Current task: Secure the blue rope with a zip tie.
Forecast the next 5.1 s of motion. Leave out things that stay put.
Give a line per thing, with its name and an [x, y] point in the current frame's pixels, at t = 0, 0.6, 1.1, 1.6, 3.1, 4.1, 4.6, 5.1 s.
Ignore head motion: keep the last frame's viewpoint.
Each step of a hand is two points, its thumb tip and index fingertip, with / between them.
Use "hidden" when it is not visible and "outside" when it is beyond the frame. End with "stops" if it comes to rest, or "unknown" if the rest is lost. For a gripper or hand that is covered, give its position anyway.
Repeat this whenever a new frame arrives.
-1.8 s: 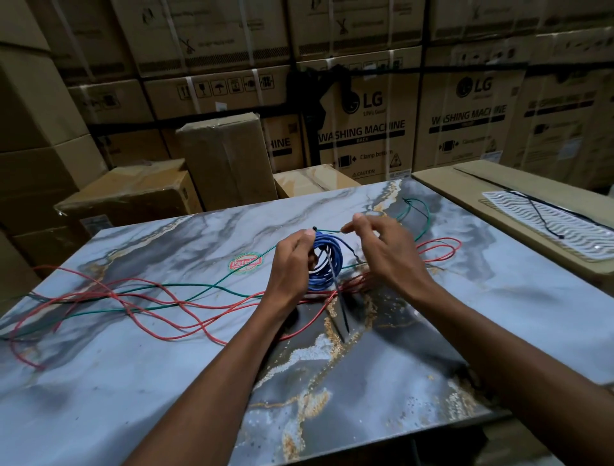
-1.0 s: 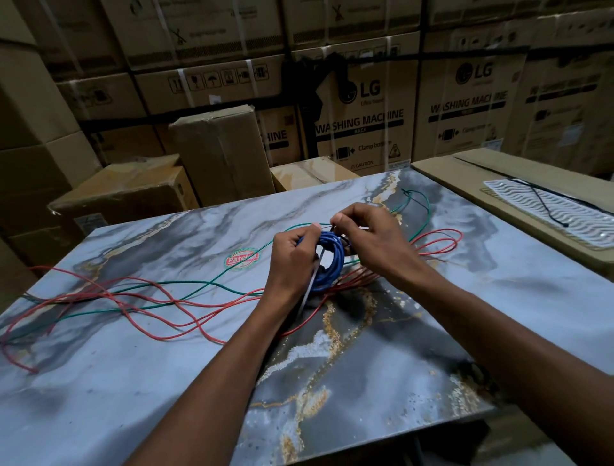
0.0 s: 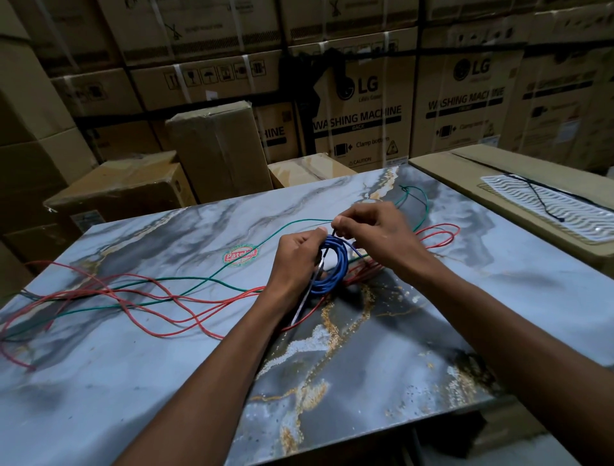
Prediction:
coiled blue rope: [330, 265] [311, 255] [315, 257] [319, 258] stops
black zip tie: [324, 252] [304, 244] [315, 231] [317, 224] [329, 221] [330, 224] [331, 228] [326, 222]
left hand: [323, 226]/[325, 255] [303, 230]/[306, 237] [307, 225]/[310, 235] [312, 225]/[309, 245] [325, 228]/[329, 225] [325, 233]/[330, 230] [327, 231]/[333, 226] [319, 224]/[325, 224]
right hand: [338, 218]/[333, 226] [313, 285]/[305, 274] [314, 225]/[310, 216] [330, 213]/[324, 208] [337, 216]/[335, 211] [341, 219]/[332, 207] [336, 227]/[330, 217] [336, 221]/[333, 217]

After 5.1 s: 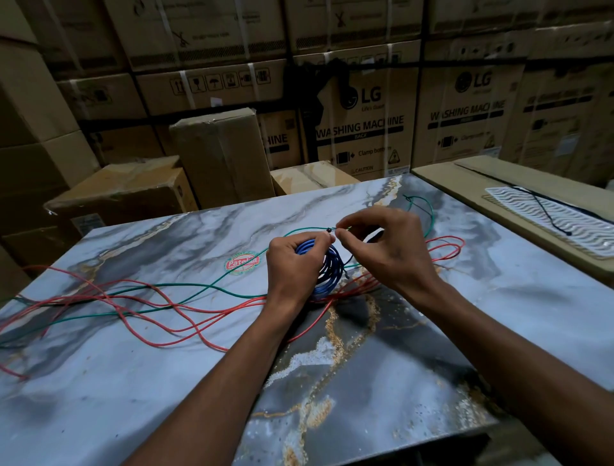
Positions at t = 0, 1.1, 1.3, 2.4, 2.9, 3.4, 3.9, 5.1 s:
coiled blue rope: [325, 266] [324, 266] [325, 268] [322, 257] [329, 269] [326, 274] [328, 274] [310, 264]
black zip tie: [331, 232] [332, 234] [333, 234] [341, 243] [344, 241] [349, 225] [342, 232] [338, 219]
left hand: [324, 233]/[331, 233] [324, 235]/[330, 233] [324, 235]/[331, 234] [335, 242]/[342, 239] [335, 240]/[344, 235] [332, 238]/[341, 248] [332, 240]/[342, 248] [307, 233]/[306, 252]
right hand: [342, 230]/[339, 226] [340, 233]/[337, 230] [340, 232]/[338, 230] [346, 242]/[335, 201] [342, 226]/[335, 229] [371, 205]/[362, 210] [344, 224]/[343, 229] [333, 233]/[333, 239]

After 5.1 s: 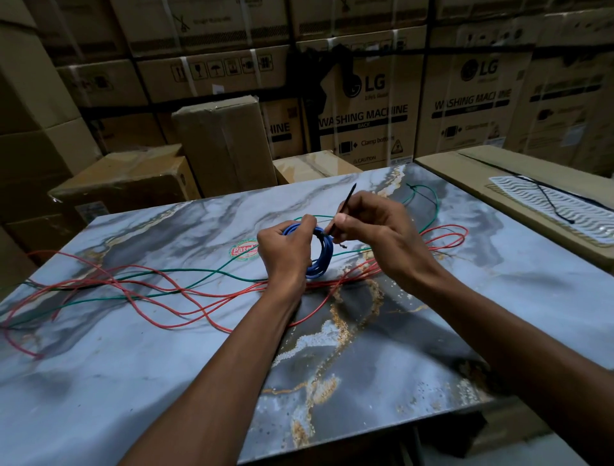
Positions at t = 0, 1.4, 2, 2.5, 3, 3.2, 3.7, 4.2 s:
coiled blue rope: [316, 250] [323, 255] [328, 247] [316, 246] [324, 249] [324, 248] [319, 248] [324, 250]
black zip tie: [344, 205] [358, 208] [365, 198] [342, 198] [365, 205] [366, 204] [360, 210] [360, 197]
left hand: [313, 219]/[312, 238] [335, 220]/[321, 241] [331, 205]/[329, 227] [302, 211]/[305, 229] [319, 214]/[324, 230] stops
right hand: [339, 219]/[339, 225] [350, 222]/[338, 226] [360, 205]/[350, 205] [329, 231]/[328, 223] [338, 227]/[336, 229] [341, 226]/[338, 226] [337, 228]/[334, 218] [339, 219]/[337, 211]

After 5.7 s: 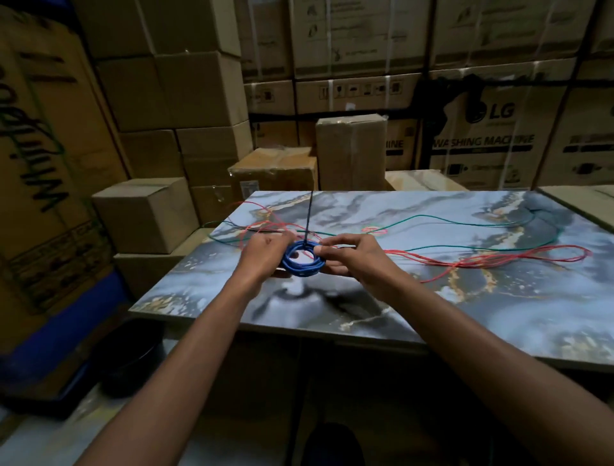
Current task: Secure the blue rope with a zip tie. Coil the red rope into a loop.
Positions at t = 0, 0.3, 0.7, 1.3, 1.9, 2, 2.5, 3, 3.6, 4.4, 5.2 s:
coiled blue rope: [303, 258] [252, 284] [254, 290] [254, 290] [261, 289] [261, 279] [245, 282] [229, 290] [230, 287] [217, 285] [217, 285]
black zip tie: [308, 218] [252, 242] [267, 251] [271, 249] [276, 247] [268, 241] [264, 251] [261, 259] [248, 262] stops
thin red rope: [422, 258] [422, 258] [422, 258] [422, 258] [422, 258] [422, 258] [422, 258] [422, 258] [422, 258] [433, 253] [462, 262]
left hand: [295, 235]/[297, 250] [228, 259]/[236, 269] [231, 255]/[237, 260] [275, 239]/[273, 243] [271, 303]/[267, 282] [269, 294]/[267, 277] [230, 265]/[237, 270] [222, 277]/[223, 269] [217, 256]/[217, 261] [323, 251]/[320, 242] [361, 207]/[363, 207]
right hand: [317, 253]/[320, 248] [261, 274]/[268, 272] [268, 268]/[277, 282] [317, 270]/[313, 275] [295, 279]/[290, 277] [299, 284]/[288, 269] [260, 275]/[259, 273] [235, 270]/[241, 282] [274, 255]/[269, 267] [349, 257]/[350, 250] [465, 189]/[458, 198]

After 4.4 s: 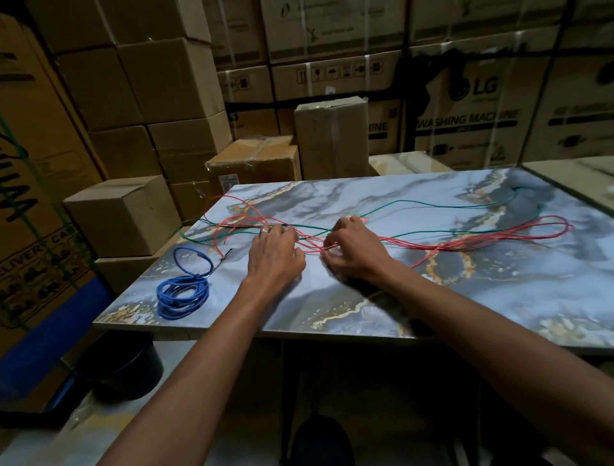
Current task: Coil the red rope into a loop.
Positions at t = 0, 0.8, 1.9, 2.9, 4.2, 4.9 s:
thin red rope: [403, 243] [436, 247] [454, 235] [478, 224] [512, 209] [499, 215]
left hand: [296, 246]/[294, 237] [333, 198]/[336, 197] [363, 198]/[364, 198] [330, 196]/[331, 200] [341, 169]/[346, 190] [373, 180]/[373, 200]
right hand: [323, 251]/[326, 242] [438, 172]/[432, 182] [465, 175]/[461, 198] [386, 230]/[395, 233] [420, 177]/[432, 190] [388, 199]/[381, 192]

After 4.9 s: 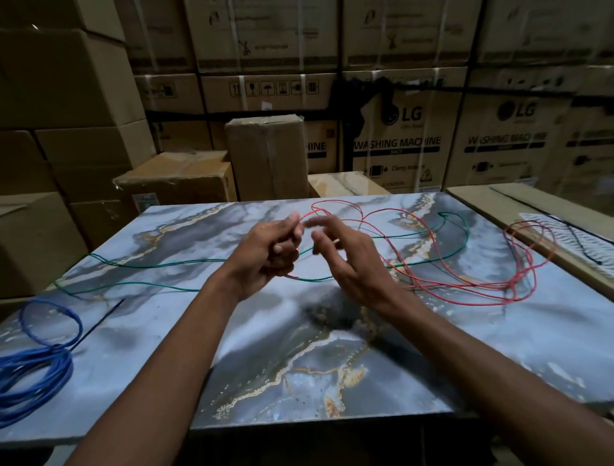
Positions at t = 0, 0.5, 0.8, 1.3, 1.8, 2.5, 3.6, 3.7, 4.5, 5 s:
thin red rope: [432, 269] [426, 279] [430, 277] [417, 272] [417, 277] [433, 270] [366, 227] [363, 229] [398, 263] [420, 263]
left hand: [296, 212]/[297, 236] [305, 220]/[308, 244] [294, 214]/[293, 230] [264, 202]/[280, 190] [267, 212]/[278, 205] [312, 235]/[325, 256] [251, 217]/[241, 209] [243, 214]/[235, 208] [293, 221]/[309, 224] [309, 230]/[320, 258]
right hand: [315, 235]/[308, 226] [330, 222]/[330, 235] [338, 222]/[334, 235] [305, 275]/[295, 262] [308, 284]/[302, 278] [329, 229]/[326, 224] [342, 243]/[325, 226] [334, 252]/[316, 239] [313, 248]/[304, 242] [332, 229]/[329, 223]

